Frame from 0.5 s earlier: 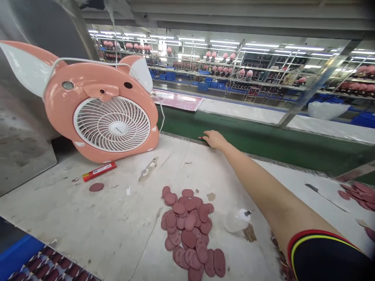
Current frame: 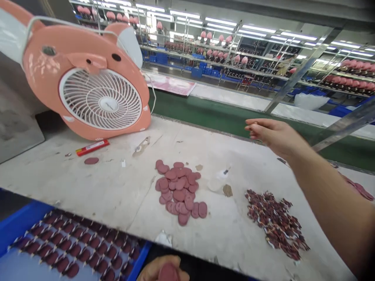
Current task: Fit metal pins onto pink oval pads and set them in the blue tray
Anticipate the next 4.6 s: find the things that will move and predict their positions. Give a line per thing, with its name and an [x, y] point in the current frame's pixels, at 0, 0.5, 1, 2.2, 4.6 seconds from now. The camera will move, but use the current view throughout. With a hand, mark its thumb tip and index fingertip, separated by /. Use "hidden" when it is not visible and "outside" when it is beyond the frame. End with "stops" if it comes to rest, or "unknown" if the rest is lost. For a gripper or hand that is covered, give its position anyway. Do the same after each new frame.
dark red metal pin: [201, 154] outside outside outside outside
right hand: [248, 126]/[244, 125] outside outside outside outside

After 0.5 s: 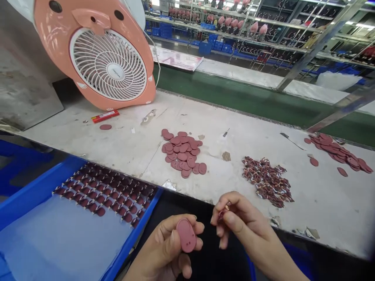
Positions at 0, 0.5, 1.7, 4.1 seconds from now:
dark red metal pin: [223, 211] [209, 219] [199, 229] [187, 243]
left hand: [182, 231]/[192, 221] [185, 230]/[193, 223] [187, 224]/[195, 234] [177, 231]/[192, 230]
right hand: [224, 212]/[216, 210] [212, 225]/[204, 215] [202, 236]/[194, 236] [198, 254]/[190, 223]

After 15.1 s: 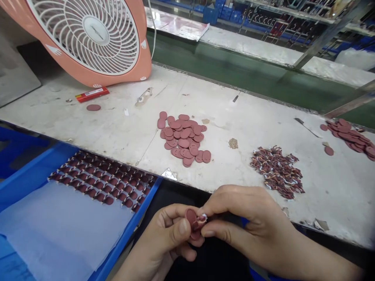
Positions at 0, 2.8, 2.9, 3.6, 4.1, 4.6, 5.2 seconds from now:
pink oval pad: [192, 223] [181, 241] [179, 215] [185, 205] [181, 212] [169, 211] [149, 191]
dark red metal pin: [200, 221] [187, 239] [184, 224] [189, 206] [184, 206] [171, 205] [134, 203]
left hand: [195, 221]/[198, 222] [195, 255]/[183, 225] [188, 231]/[183, 208] [186, 200]/[188, 200] [177, 200]/[185, 196] [165, 198]/[179, 207] [154, 204]/[150, 207]
right hand: [203, 230]/[198, 225] [200, 258]/[192, 259] [193, 228]/[185, 228] [190, 208]/[189, 207] [191, 215]/[186, 191] [180, 217]/[174, 203] [160, 209]/[152, 199]

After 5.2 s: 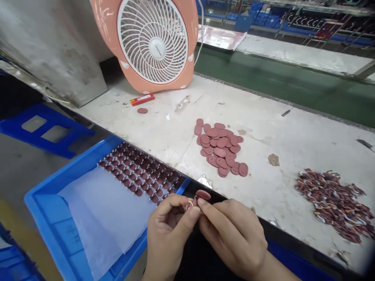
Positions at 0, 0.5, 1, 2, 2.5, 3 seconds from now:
translucent glue bottle: [275, 124] [275, 124] [275, 124] [275, 124] [291, 155] [326, 223]
pink oval pad: [203, 195] [132, 200] [143, 199] [143, 205] stops
dark red metal pin: [193, 204] [130, 197] [140, 197] [139, 202] stops
left hand: [200, 208]/[195, 209] [133, 199]/[132, 199] [141, 202]/[140, 199] [138, 194]/[136, 189] [220, 168]/[217, 162] [240, 201]/[225, 201]

